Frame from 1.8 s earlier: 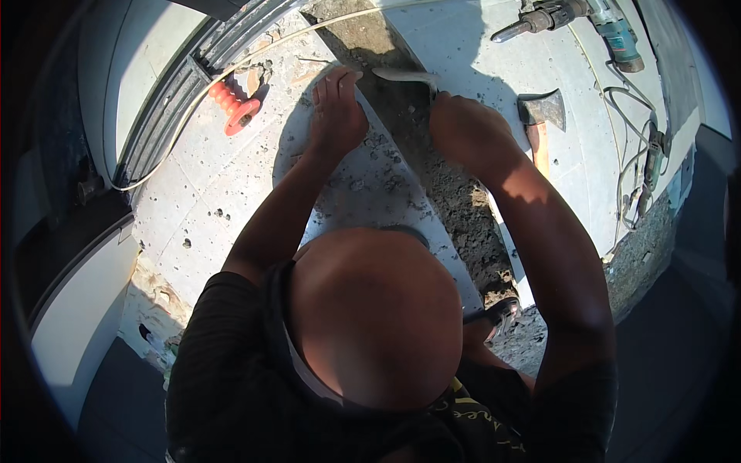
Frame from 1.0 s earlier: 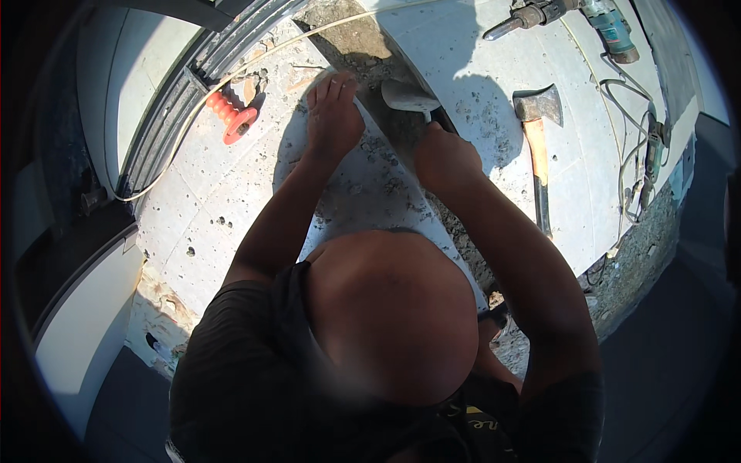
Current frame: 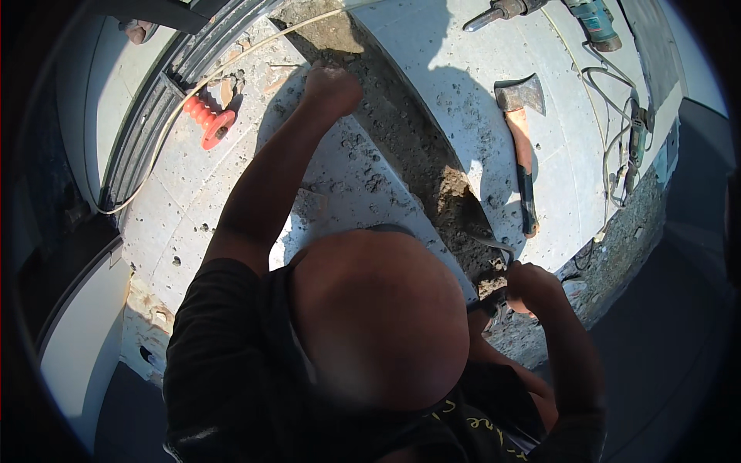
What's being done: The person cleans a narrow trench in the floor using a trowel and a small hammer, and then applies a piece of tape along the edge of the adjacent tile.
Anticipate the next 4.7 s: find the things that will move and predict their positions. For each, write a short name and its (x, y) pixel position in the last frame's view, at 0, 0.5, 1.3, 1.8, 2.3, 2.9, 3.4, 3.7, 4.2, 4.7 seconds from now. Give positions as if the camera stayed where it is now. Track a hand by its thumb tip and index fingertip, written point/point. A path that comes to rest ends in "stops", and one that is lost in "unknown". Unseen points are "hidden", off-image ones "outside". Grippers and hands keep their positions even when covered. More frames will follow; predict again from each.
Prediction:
metal trowel with a pale handle: (500, 248) (407, 102) (343, 19) (348, 17) (340, 6) (346, 31) (363, 50) (326, 25) (336, 20) (349, 36)
left hand: (344, 95)/(341, 91) (336, 125)/(337, 108) (334, 124)/(328, 107) stops
right hand: (516, 293)/(520, 281) (433, 153)/(434, 143) (374, 61)/(377, 48) (379, 57)/(382, 48) (377, 54)/(377, 48) (391, 49)/(390, 48) (415, 69)/(408, 68) (365, 57)/(365, 56) (387, 51)/(392, 50) (382, 81)/(385, 76)

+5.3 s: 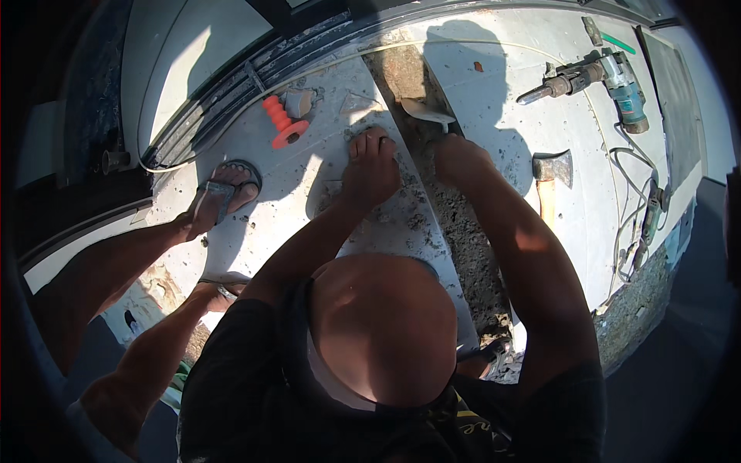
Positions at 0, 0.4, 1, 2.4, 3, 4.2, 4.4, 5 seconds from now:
metal trowel with a pale handle: (437, 117) (502, 280) (440, 173) (442, 111) (442, 101) (418, 119) (442, 104) (427, 141)
left hand: (389, 160)/(390, 146) (390, 161)/(391, 145) (387, 192)/(374, 162) (413, 286)/(420, 263) (415, 282)/(424, 263) (405, 290)/(415, 271) (412, 285)/(422, 266) (408, 290)/(415, 272)
right hand: (440, 165)/(443, 162) (516, 315)/(520, 309) (464, 207)/(465, 201) (436, 153)/(433, 155) (428, 121)/(437, 127) (411, 144)/(422, 153) (427, 125)/(433, 141) (415, 162)/(423, 170)

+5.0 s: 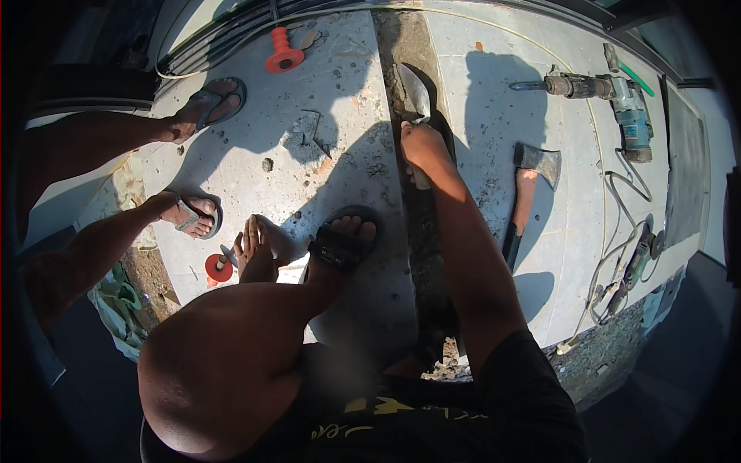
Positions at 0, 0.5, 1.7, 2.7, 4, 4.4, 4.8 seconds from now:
metal trowel with a pale handle: (419, 104) (441, 59) (443, 113) (448, 137) (434, 156) (421, 62) (447, 76)
right hand: (401, 119)/(408, 134) (413, 71)/(425, 81) (418, 133)/(430, 140) (426, 168)/(435, 176) (476, 161)/(469, 155) (436, 104)/(437, 92) (452, 126)/(454, 98)

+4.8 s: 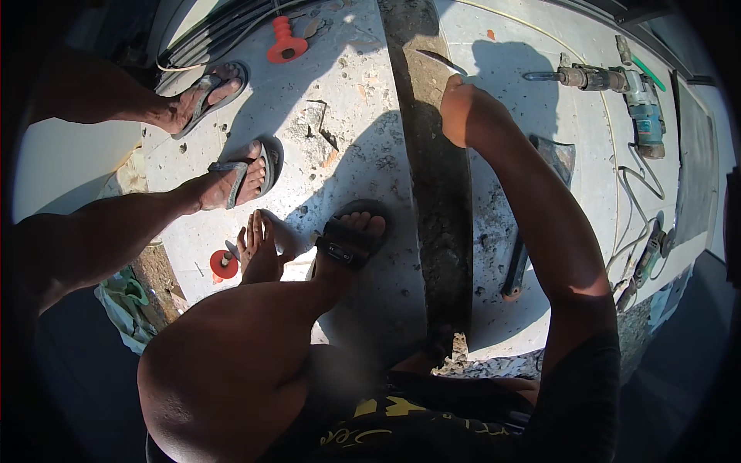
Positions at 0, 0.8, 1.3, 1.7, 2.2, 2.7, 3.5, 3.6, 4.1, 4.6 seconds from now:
metal trowel with a pale handle: (450, 67) (422, 115) (429, 93) (425, 90) (413, 33) (422, 24) (406, 76) (424, 78) (432, 57) (422, 58)
right hand: (457, 119)/(458, 90) (417, 131)/(418, 137) (422, 108)/(432, 99) (422, 106)/(429, 98) (435, 76)/(431, 64) (444, 73)/(434, 54) (429, 118)/(425, 116) (438, 120)/(434, 120) (413, 86)/(428, 91) (405, 86)/(422, 92)

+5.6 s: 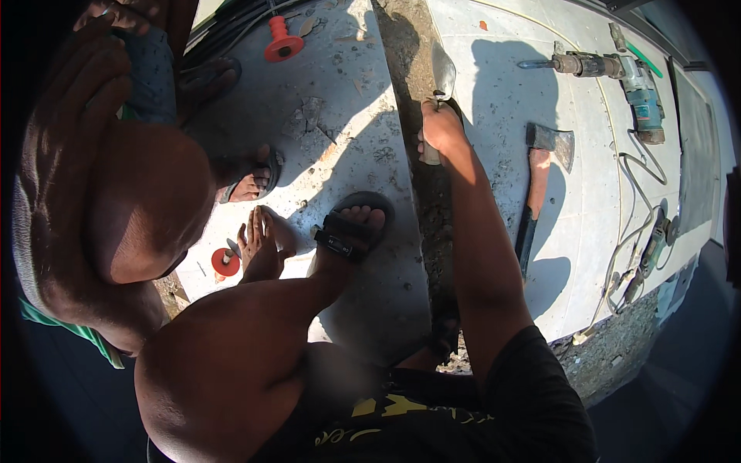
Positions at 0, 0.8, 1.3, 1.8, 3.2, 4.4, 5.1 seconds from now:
metal trowel with a pale handle: (442, 84) (432, 71) (429, 81) (431, 82) (444, 58) (417, 38) (450, 36)
right hand: (422, 97)/(425, 114) (421, 92)/(414, 110) (383, 96)/(394, 101) (407, 92)/(404, 102) (405, 84)/(424, 78) (446, 81)/(442, 77) (483, 94)/(482, 94)

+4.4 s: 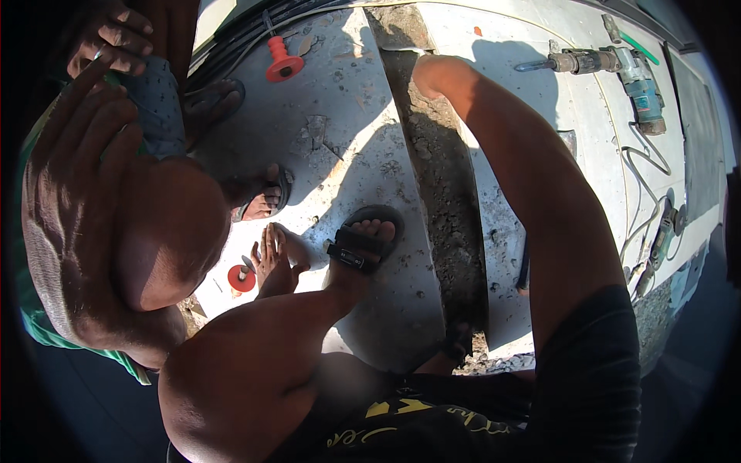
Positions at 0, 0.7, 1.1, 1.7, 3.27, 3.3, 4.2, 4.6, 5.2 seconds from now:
metal trowel with a pale handle: (415, 51) (446, 48) (442, 121) (441, 60) (445, 88) (444, 93) (441, 149) (438, 105) (519, 228)
left hand: (376, 248)/(388, 225) (379, 246)/(393, 224) (377, 245)/(388, 226) (382, 246)/(396, 223) (294, 263)/(294, 232) (309, 265)/(313, 236) (376, 258)/(391, 235) (380, 249)/(393, 230) (376, 250)/(384, 231)
right hand: (446, 92)/(442, 88) (482, 104)/(481, 103) (466, 161)/(467, 153) (442, 118)/(447, 119) (418, 112)/(429, 125) (419, 116)/(430, 130) (426, 170)/(438, 177) (451, 161)/(449, 147) (538, 284)/(541, 262)

